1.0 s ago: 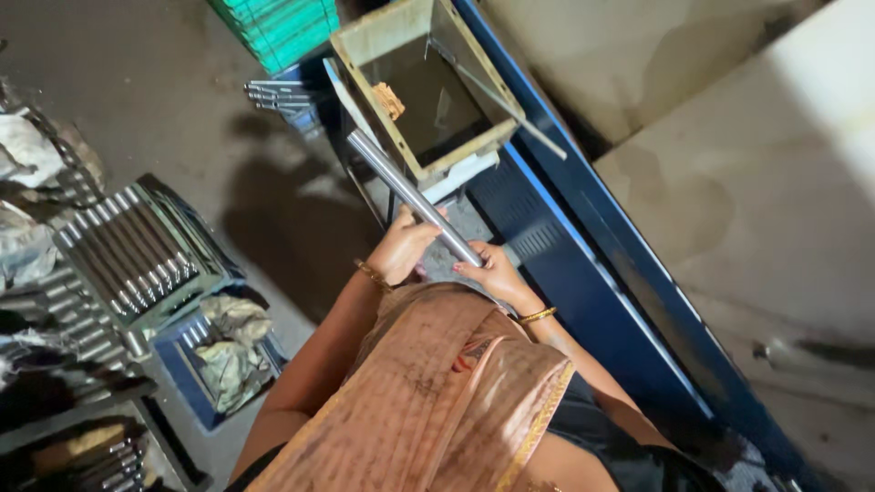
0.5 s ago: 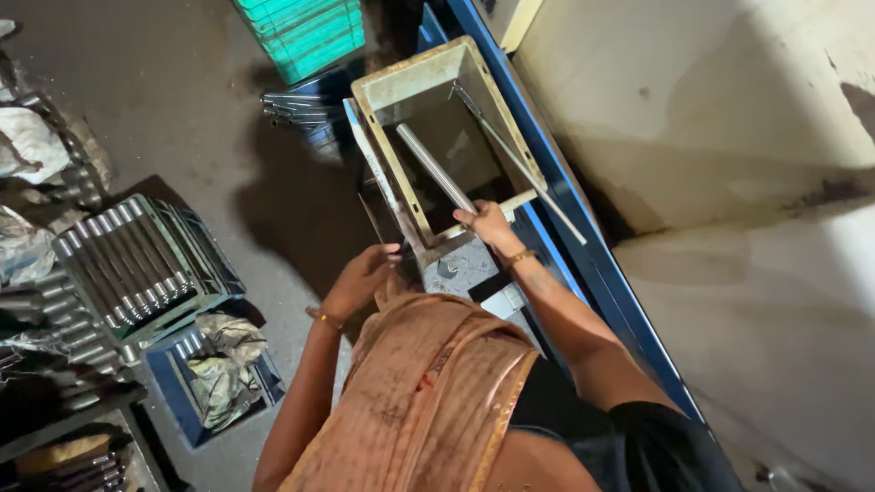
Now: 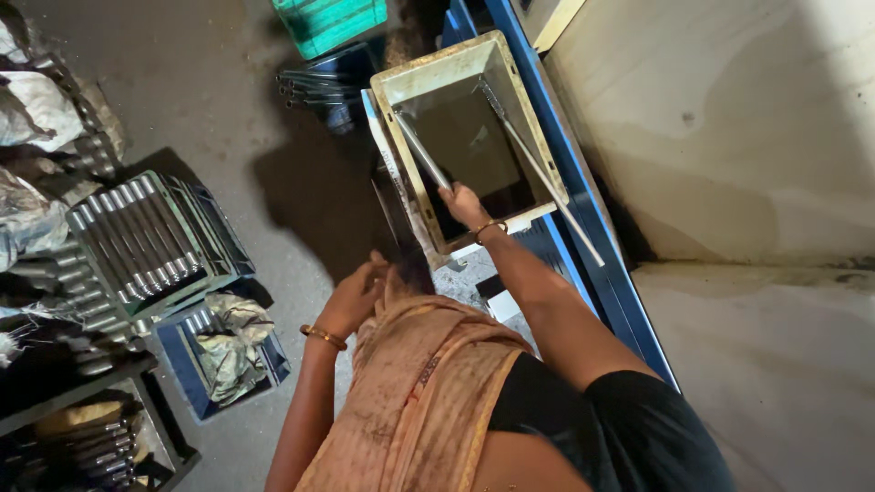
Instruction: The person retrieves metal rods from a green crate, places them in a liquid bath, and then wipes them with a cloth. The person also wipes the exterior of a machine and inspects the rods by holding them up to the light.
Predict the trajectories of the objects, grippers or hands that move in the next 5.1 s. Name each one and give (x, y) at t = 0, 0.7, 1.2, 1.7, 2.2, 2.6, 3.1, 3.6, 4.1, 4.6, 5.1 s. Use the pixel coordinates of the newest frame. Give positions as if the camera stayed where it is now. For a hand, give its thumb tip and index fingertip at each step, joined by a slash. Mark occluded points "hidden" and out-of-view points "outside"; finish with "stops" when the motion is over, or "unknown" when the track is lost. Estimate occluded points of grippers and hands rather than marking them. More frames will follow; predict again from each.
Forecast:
left hand: (382, 285)/(382, 268) (386, 291)/(388, 272) (397, 312)/(401, 291) (422, 405)/(431, 390) outside/(510, 491) outside outside outside outside outside outside
right hand: (430, 181)/(445, 186) (455, 194)/(452, 184) (500, 220)/(504, 213) (556, 362)/(562, 355) outside outside outside outside outside outside outside

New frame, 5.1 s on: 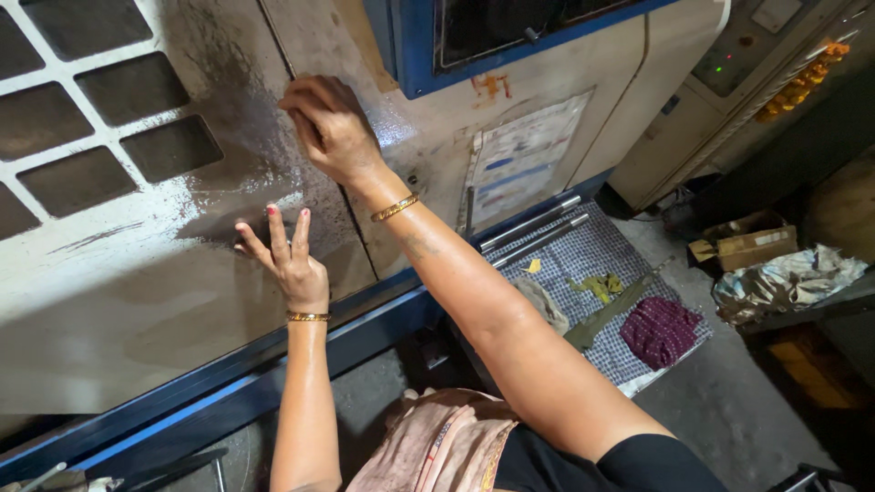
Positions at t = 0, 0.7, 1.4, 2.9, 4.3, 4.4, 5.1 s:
left hand: (293, 244)/(310, 213) (295, 242)/(309, 215) (298, 239)/(313, 220) (303, 242)/(317, 214) (59, 88)/(30, 50) stops
right hand: (293, 113)/(286, 103) (296, 120)/(286, 108) (300, 119)/(289, 108) (303, 112)/(291, 105) (307, 106)/(288, 98) (307, 106)/(288, 98) (275, 104)/(280, 48)

